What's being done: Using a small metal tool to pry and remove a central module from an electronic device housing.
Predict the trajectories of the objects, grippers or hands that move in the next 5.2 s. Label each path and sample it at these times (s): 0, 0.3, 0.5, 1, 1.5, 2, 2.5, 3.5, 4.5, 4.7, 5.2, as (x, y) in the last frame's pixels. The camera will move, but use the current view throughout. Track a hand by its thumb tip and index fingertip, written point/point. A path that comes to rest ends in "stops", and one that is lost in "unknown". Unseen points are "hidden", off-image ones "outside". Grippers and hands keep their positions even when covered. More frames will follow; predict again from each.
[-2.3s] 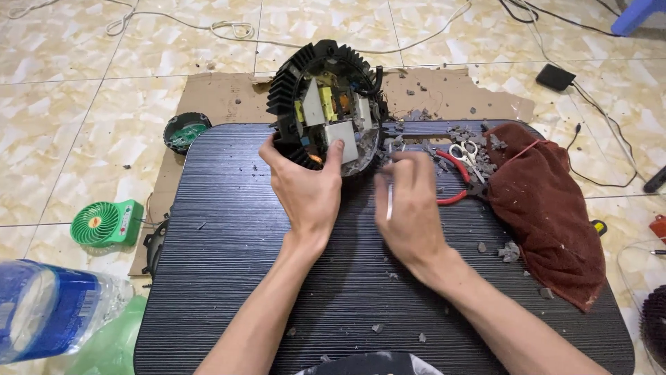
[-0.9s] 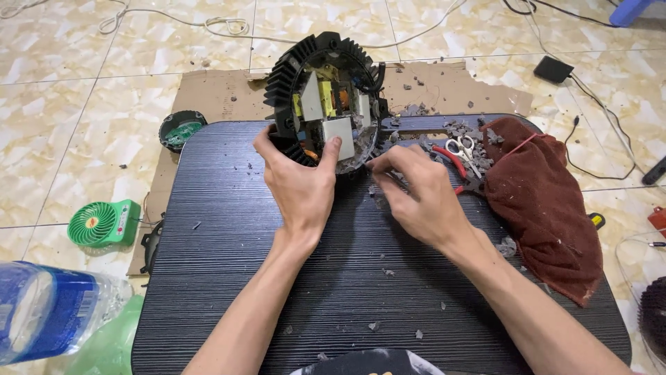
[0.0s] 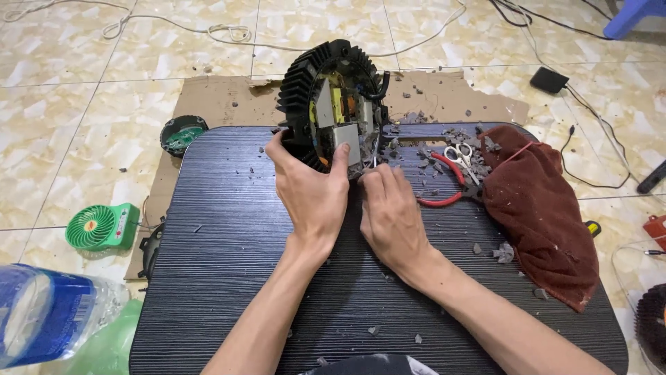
metal tweezers: (373, 179) (373, 177) (373, 176) (397, 189) (401, 176) (406, 178) (394, 180) (390, 186) (418, 176) (412, 173) (411, 164)
left hand: (344, 152)/(285, 135) (346, 152)/(284, 136) (347, 151)/(283, 135) (336, 150)/(279, 140) (333, 150)/(276, 139) (332, 152)/(275, 141) (332, 149)/(275, 139) (337, 152)/(280, 139) (332, 153)/(275, 143) stops
right hand: (371, 193)/(360, 189) (373, 196)/(362, 192) (375, 200)/(361, 192) (381, 179)/(395, 173) (381, 171)/(393, 162) (387, 163)/(396, 158) (382, 171)/(385, 163) (370, 179)/(377, 181) (406, 158)/(412, 158) (392, 161)/(405, 163) (391, 157)/(397, 154)

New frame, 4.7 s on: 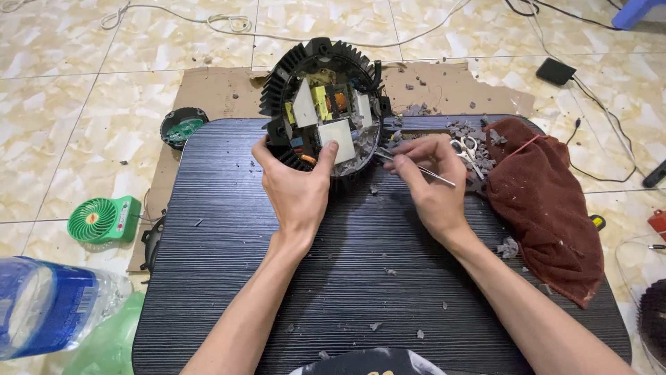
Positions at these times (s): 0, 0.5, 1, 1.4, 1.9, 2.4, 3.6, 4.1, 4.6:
round black finned electronic housing: (324, 108) (325, 110) (330, 109) (344, 107) (338, 109) (332, 111) (334, 116) (329, 115) (328, 114)
metal tweezers: (416, 168) (414, 158) (414, 155) (411, 151) (415, 146) (420, 158) stops
left hand: (333, 150)/(275, 139) (330, 149)/(274, 136) (321, 141)/(279, 131) (327, 138)/(284, 115) (318, 134)/(282, 118) (318, 145)/(280, 138) (317, 147)/(279, 137) stops
right hand: (395, 155)/(409, 157) (394, 151)/(400, 147) (392, 148)/(406, 149) (393, 150)/(410, 146) (396, 146)/(412, 143) (389, 152)/(402, 151) (391, 152)/(407, 153) (389, 155)/(401, 155) (384, 149)/(399, 152)

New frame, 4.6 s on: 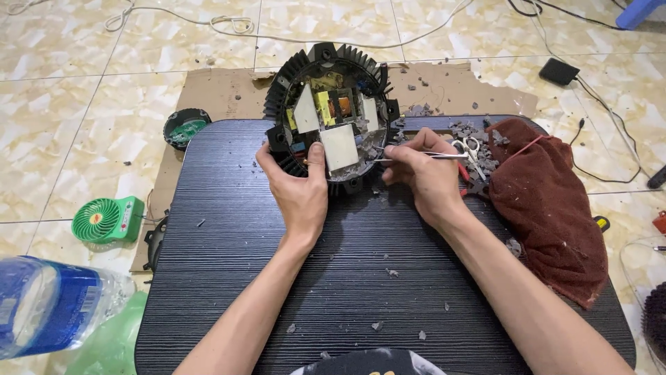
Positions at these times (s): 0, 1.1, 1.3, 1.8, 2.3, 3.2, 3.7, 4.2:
metal tweezers: (419, 157) (418, 160) (454, 150) (413, 164) (404, 173) (405, 179) (388, 199) (376, 205)
right hand: (386, 149)/(401, 152) (387, 138)/(399, 167) (435, 118)/(432, 143) (386, 150)/(386, 157) (370, 162)/(375, 174) (388, 157)/(379, 179) (362, 182)/(377, 192) (354, 187)/(369, 193)

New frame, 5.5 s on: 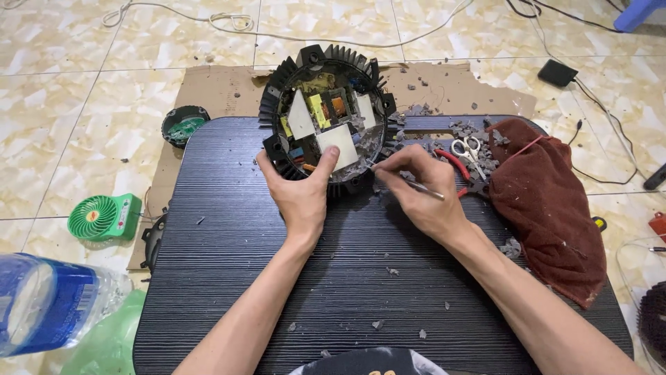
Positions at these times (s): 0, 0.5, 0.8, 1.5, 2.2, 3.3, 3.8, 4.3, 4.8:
metal tweezers: (408, 182) (387, 196) (380, 204) (421, 184) (417, 163) (373, 191) (382, 184) (424, 174) (408, 174)
left hand: (334, 148)/(281, 142) (331, 155)/(280, 152) (337, 149)/(285, 149) (338, 149)/(287, 148) (335, 149)/(284, 149) (341, 157)/(289, 154) (340, 153)/(288, 151) (336, 151)/(286, 150) (330, 150)/(282, 146)
right hand: (377, 173)/(382, 166) (367, 179)/(366, 183) (364, 180)/(361, 183) (419, 157)/(410, 155) (389, 160)/(397, 153) (363, 174)/(365, 169) (371, 168)/(376, 173) (389, 158)/(402, 150) (377, 160)/(385, 165)

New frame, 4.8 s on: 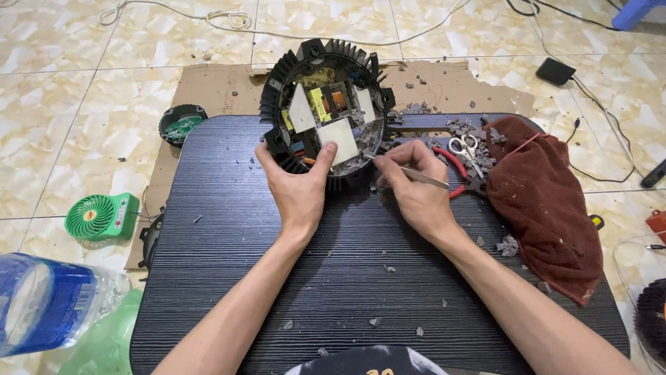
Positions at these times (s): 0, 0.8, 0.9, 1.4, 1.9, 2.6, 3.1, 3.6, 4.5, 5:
metal tweezers: (406, 171) (415, 164) (411, 165) (393, 176) (396, 180) (385, 195) (387, 195) (396, 177) (375, 190) (386, 179)
right hand: (374, 157)/(383, 162) (384, 155)/(396, 156) (378, 158)/(392, 158) (363, 160)/(375, 166) (376, 171)/(366, 174) (368, 189)/(364, 182) (373, 188)/(367, 178) (383, 166)/(374, 171) (359, 182)/(357, 175) (366, 172)/(363, 177)

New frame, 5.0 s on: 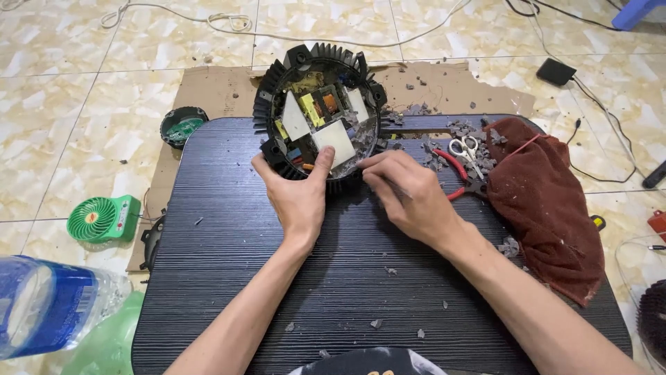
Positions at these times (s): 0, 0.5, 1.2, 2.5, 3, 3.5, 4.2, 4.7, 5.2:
metal tweezers: (386, 180) (365, 194) (393, 174) (388, 177) (373, 189) (400, 170) (383, 187) (400, 167) (382, 181)
right hand: (366, 173)/(363, 179) (351, 184)/(356, 180) (371, 171)/(373, 178) (367, 171)/(374, 172) (357, 177)/(366, 183) (377, 166)/(385, 166) (369, 171)/(375, 177) (377, 162)/(382, 165) (366, 171)/(370, 174)

